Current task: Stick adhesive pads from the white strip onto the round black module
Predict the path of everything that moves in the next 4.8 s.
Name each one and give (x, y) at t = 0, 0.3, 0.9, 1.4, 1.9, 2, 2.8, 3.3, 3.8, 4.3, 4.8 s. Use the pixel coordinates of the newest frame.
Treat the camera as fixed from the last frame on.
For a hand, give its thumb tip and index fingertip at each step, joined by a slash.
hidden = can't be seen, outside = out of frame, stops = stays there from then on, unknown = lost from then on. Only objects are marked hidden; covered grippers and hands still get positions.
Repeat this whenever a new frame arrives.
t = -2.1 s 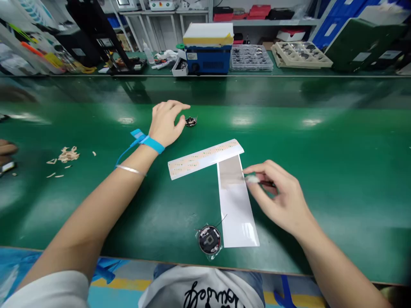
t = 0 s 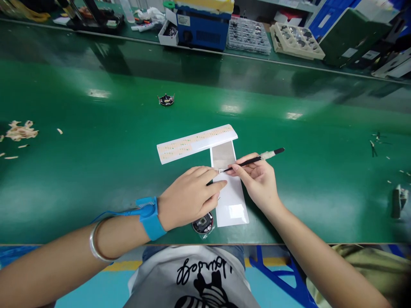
black tweezers with taped handle: (253, 160) (257, 159) (255, 159) (283, 185) (281, 230) (277, 237) (270, 248) (268, 254) (267, 262) (265, 262) (264, 266)
round black module: (203, 223) (203, 223) (203, 223) (207, 221) (207, 215) (209, 218) stops
left hand: (219, 191)/(226, 185) (219, 192)/(227, 185) (220, 190)/(227, 183) (208, 227)/(212, 205) (212, 226)/(222, 228) (211, 226)/(222, 227) (207, 222)/(212, 227) (204, 221)/(211, 226) (206, 223)/(214, 228) (204, 220)/(211, 225) (213, 231)/(215, 226)
right hand: (232, 165)/(238, 164) (235, 163)/(242, 162) (233, 164)/(240, 162) (254, 187)/(262, 182) (241, 222)/(249, 217) (237, 226)/(245, 222) (230, 231)/(240, 229) (229, 232)/(240, 233) (228, 234)/(240, 237) stops

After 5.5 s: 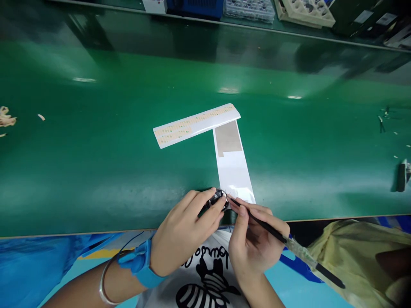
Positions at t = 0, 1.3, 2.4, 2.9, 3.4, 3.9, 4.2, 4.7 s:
black tweezers with taped handle: (283, 239) (211, 96) (286, 229) (278, 230) (274, 232) (274, 230) (311, 230) (343, 156)
round black module: (218, 199) (217, 201) (219, 202) (219, 200) (219, 200) (220, 200) (216, 198) (190, 137)
round black module: hidden hidden hidden hidden hidden hidden (349, 147) (334, 146)
left hand: (219, 211)/(224, 199) (187, 164)/(187, 143) (216, 209)/(223, 187) (220, 210)/(217, 202) (218, 211)/(221, 202) (220, 210)/(221, 198) (212, 202)/(209, 190) unknown
right hand: (237, 212)/(253, 212) (190, 110)/(202, 104) (240, 210)/(251, 212) (237, 211)/(248, 213) (235, 211)/(244, 214) (235, 211)/(246, 214) (266, 208)/(277, 209) (321, 155)/(341, 149)

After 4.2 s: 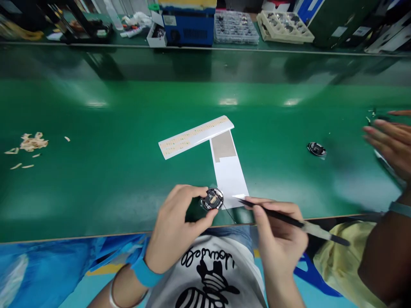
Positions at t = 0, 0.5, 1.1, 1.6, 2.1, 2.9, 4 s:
black tweezers with taped handle: (294, 222) (331, 157) (240, 200) (260, 133) (246, 143) (255, 142) (257, 222)
round black module: (212, 199) (188, 148) (163, 94) stops
round black module: (316, 149) (320, 148) (225, 196) (205, 205) (205, 205) (204, 200) (207, 201)
right hand: (257, 206)/(265, 206) (310, 157)/(329, 151) (223, 197)/(238, 187) (244, 137)/(240, 157) (226, 151)/(231, 151) (236, 149)/(242, 145) (225, 209)/(229, 206)

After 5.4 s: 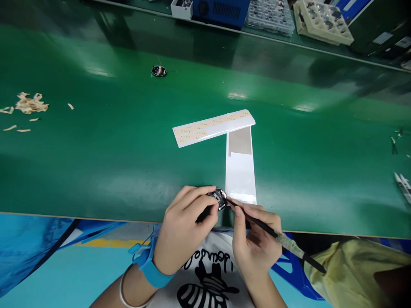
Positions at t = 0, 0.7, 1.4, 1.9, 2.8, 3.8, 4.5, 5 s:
black tweezers with taped handle: (274, 234) (271, 240) (276, 233) (321, 189) (231, 103) (284, 202) (271, 198) (270, 199)
left hand: (212, 203)/(219, 207) (217, 210)/(221, 200) (216, 209)/(224, 197) (216, 198)/(223, 174) (200, 163)/(204, 145) (216, 202)/(219, 177) (212, 201)/(215, 178) (215, 200)/(218, 183)
right hand: (236, 213)/(243, 211) (234, 215)/(240, 215) (238, 212)/(244, 209) (255, 179)/(269, 172) (212, 114)/(223, 109) (245, 196)/(258, 195) (237, 195)/(248, 195) (236, 195)/(245, 196)

